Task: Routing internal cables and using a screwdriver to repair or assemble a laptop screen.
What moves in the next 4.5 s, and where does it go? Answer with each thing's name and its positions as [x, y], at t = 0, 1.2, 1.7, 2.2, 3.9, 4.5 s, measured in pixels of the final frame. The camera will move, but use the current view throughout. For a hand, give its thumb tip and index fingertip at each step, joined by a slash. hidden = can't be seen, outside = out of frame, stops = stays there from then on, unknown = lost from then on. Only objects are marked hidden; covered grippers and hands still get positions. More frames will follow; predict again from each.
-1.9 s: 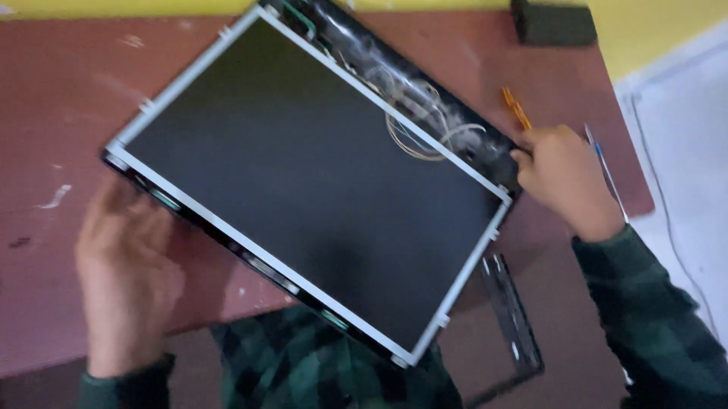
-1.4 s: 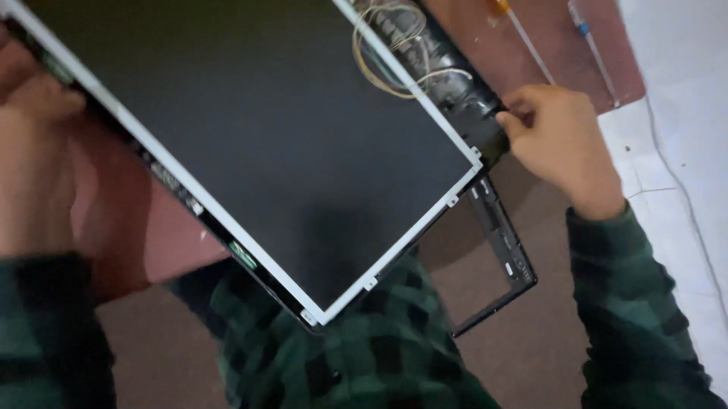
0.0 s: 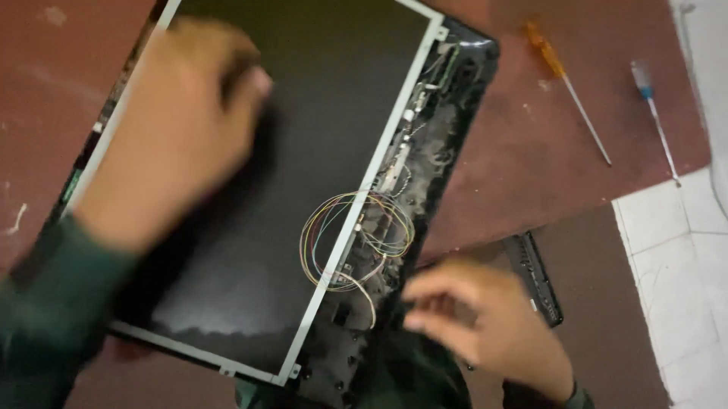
bundle of thin colored wires: [357, 239] [358, 230] [360, 221] [371, 248] [480, 246] [450, 184]
left hand: [264, 82]/[249, 59] [338, 292]/[327, 263] [316, 248]/[309, 245] [368, 317]/[363, 305] [455, 295]/[448, 258] [394, 242]/[406, 234]
right hand: [407, 321]/[404, 292] [409, 233]/[371, 200] [391, 295]/[389, 280] [411, 305]/[351, 314] [595, 150]/[579, 155] [464, 96]/[457, 96]

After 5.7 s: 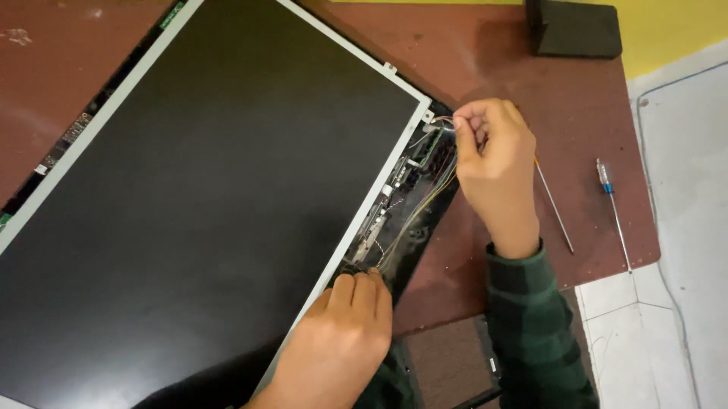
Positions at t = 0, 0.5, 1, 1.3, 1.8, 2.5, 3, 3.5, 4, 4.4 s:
bundle of thin colored wires: [419, 210] [424, 210] [425, 209] [422, 207] [425, 205] [415, 217] [409, 216] [407, 212] [391, 237] [373, 245]
left hand: [364, 283]/[369, 280] [366, 278]/[376, 273] [351, 273]/[367, 292] [359, 277]/[369, 288] [375, 281]/[389, 261] [337, 329]/[348, 277] [363, 325]/[366, 276] [375, 313]/[365, 263] [276, 338]/[282, 308] [280, 322]/[280, 295]
right hand: [462, 123]/[457, 124] [454, 130]/[449, 130] [451, 130]/[447, 134] [449, 130]/[440, 131] [478, 133]/[463, 129] [470, 214]/[432, 182] [454, 215]/[420, 185] [456, 227]/[414, 183] [429, 251]/[393, 226] [371, 277]/[367, 243]

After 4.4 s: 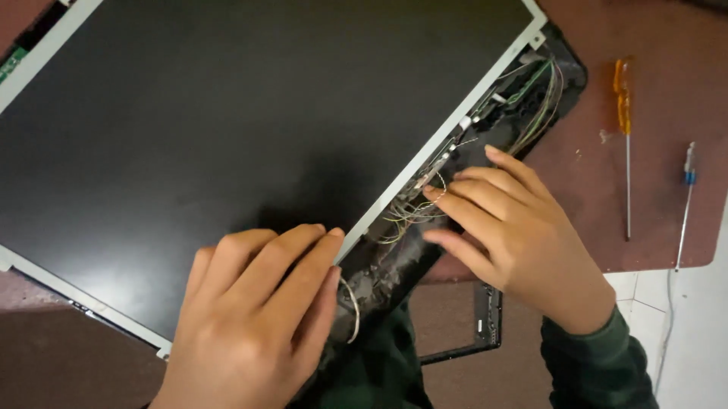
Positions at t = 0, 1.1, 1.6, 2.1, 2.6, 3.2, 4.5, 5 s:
bundle of thin colored wires: [438, 199] [446, 236] [423, 217] [424, 197] [429, 199] [455, 188] [246, 326] [246, 326]
left hand: [335, 265]/[339, 235] [401, 285]/[411, 272] [375, 274]/[376, 268] [366, 275]/[367, 269] [356, 281]/[360, 281] [359, 274]/[373, 271] outside outside
right hand: [428, 233]/[431, 195] [452, 227]/[457, 240] [430, 218]/[440, 227] [426, 199]/[436, 202] [438, 194]/[430, 186] [479, 173]/[476, 167] unknown

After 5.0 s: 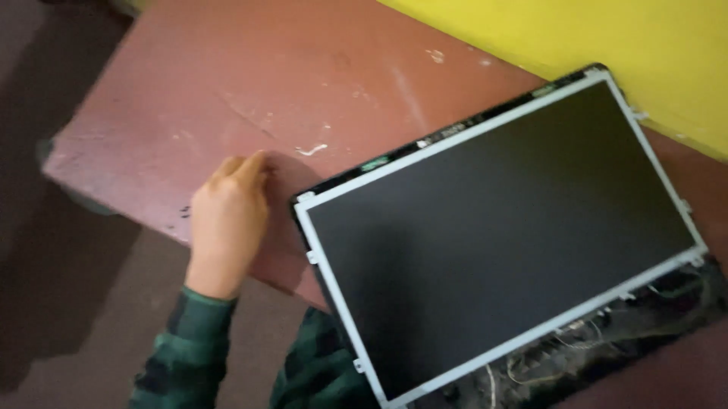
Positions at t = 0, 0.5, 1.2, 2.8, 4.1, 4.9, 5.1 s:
laptop screen assembly: [506, 256] [474, 243] [431, 225] [472, 268] [432, 160] [575, 187] [575, 187]
tiny screw: hidden hidden hidden hidden hidden [645, 397] [655, 383]
left hand: [262, 180]/[266, 164] [251, 175]/[255, 172] [286, 247]/[290, 241] [361, 253]/[369, 264] [362, 263]/[361, 272] [629, 371]/[636, 363] [644, 383]/[649, 376]

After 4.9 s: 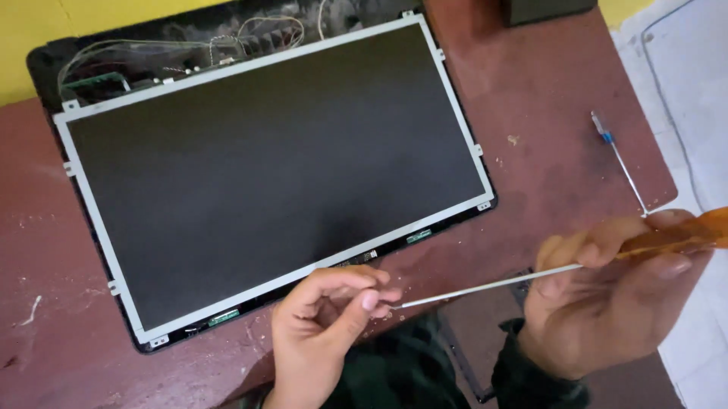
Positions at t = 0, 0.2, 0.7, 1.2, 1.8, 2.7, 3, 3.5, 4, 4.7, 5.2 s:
orange-handled screwdriver: [609, 257] [597, 256] [579, 255] [579, 264] [567, 262] [544, 247] [540, 244] [563, 205] outside [593, 28] [599, 38]
tiny screw: [394, 307] [387, 293] [372, 294] [367, 302] [367, 307] [357, 290] [358, 288] [404, 249] [486, 101] [498, 141] [503, 133]
left hand: [371, 296]/[373, 284] [378, 303]/[380, 291] [374, 301]/[367, 294] [366, 310]/[358, 304] [365, 313]/[360, 310] [356, 296]/[352, 297] [357, 292]/[352, 293] [321, 308]/[322, 268] [677, 129]/[644, 182] [518, 125]/[524, 115] [513, 122]/[523, 120]
right hand: [676, 261]/[666, 219] [651, 260]/[645, 222] [626, 262]/[616, 222] [630, 273]/[626, 232] [617, 269]/[610, 228] [553, 250]/[561, 211] [549, 246]/[555, 212] [586, 193]/[596, 166] outside [601, 23]/outside [605, 41]/outside

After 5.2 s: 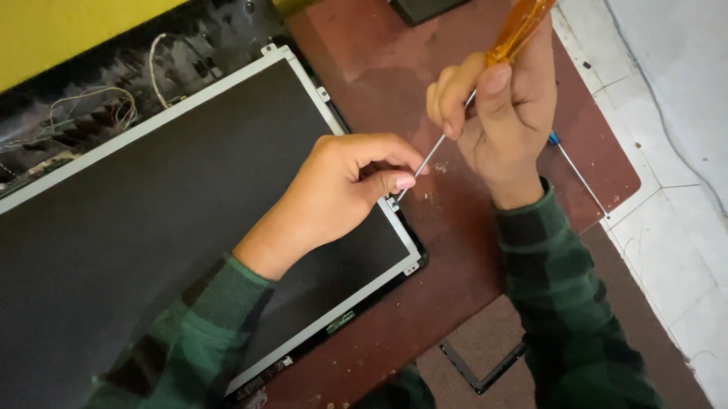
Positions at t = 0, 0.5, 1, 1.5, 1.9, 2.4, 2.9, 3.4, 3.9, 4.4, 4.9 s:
orange-handled screwdriver: [487, 70] [482, 90] [477, 103] [478, 110] [476, 138] [486, 171] [453, 193] [477, 182] [484, 173] [489, 182] [489, 187]
left hand: [413, 177]/[421, 178] [407, 178]/[415, 185] [403, 179]/[409, 191] [388, 203]/[389, 202] [391, 204]/[380, 211] [384, 198]/[385, 210] [390, 203]/[390, 211] [398, 215]/[408, 202] [391, 197]/[408, 217] [383, 197]/[407, 223] [404, 198]/[411, 217]
right hand: [497, 71]/outside [495, 92]/[513, 5] [487, 116]/[516, 24] [478, 122]/[528, 33] [457, 166]/[433, 153] [433, 217]/[435, 189] [418, 212]/[406, 210] [410, 228]/[422, 209] [422, 211]/[414, 202] [427, 223]/[407, 208] [426, 236]/[416, 214]

